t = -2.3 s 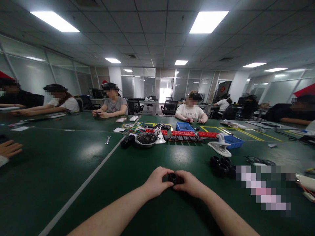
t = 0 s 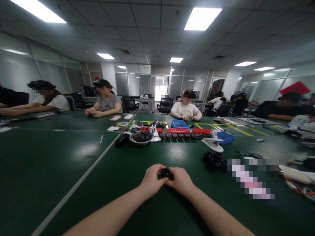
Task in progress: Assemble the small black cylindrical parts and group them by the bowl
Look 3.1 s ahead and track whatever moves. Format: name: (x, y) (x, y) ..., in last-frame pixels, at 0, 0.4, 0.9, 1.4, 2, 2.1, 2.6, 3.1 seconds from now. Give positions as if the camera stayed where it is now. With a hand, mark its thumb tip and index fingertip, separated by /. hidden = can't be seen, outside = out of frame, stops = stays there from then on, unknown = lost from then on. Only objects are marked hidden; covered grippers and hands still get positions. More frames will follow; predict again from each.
right hand: (165, 181)/(170, 178) (169, 184)/(165, 173) (164, 180)/(169, 174) (169, 184)/(168, 177) (169, 184)/(167, 175) (168, 185)/(169, 180) (167, 186)/(164, 174) (163, 184)/(166, 173)

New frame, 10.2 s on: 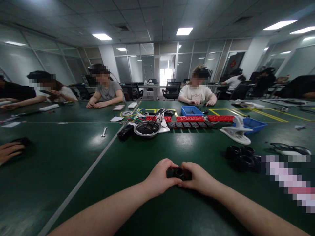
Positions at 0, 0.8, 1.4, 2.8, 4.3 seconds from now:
small black threaded cylinder: (178, 174) (177, 172) (178, 175) (177, 175) (171, 173)
small black ring cap: (179, 172) (178, 171) (180, 173) (179, 173) (187, 167)
left hand: (180, 181)/(178, 171) (178, 178)/(177, 168) (180, 181)/(179, 172) (179, 182)/(177, 172) (177, 182)/(169, 170)
right hand: (180, 184)/(183, 177) (175, 183)/(178, 172) (176, 185)/(181, 175) (177, 185)/(182, 176) (200, 169)/(200, 180)

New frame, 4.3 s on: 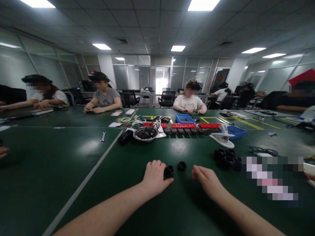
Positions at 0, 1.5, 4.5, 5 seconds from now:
small black threaded cylinder: (169, 172) (241, 172) hidden hidden
left hand: (174, 179)/(167, 169) (179, 189)/(175, 171) stops
right hand: (193, 166)/(192, 176) (243, 172)/(244, 178) (289, 156)/(273, 158) (218, 152)/(219, 148)

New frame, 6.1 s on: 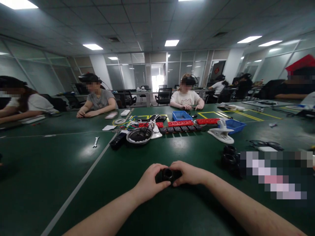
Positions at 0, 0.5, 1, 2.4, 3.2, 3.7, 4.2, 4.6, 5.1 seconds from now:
left hand: (169, 182)/(169, 170) (168, 180)/(164, 167) (168, 184)/(169, 169) (168, 183)/(166, 168) (169, 183)/(166, 169) (170, 188)/(169, 173) (170, 188)/(168, 170) (170, 185)/(165, 172) (170, 186)/(168, 172)
right hand: (174, 188)/(169, 176) (166, 189)/(167, 171) (170, 188)/(170, 177) (167, 185)/(171, 176) (167, 185)/(171, 176) (175, 187)/(171, 179) (174, 192)/(166, 175) (166, 189)/(171, 177) (172, 189)/(170, 178)

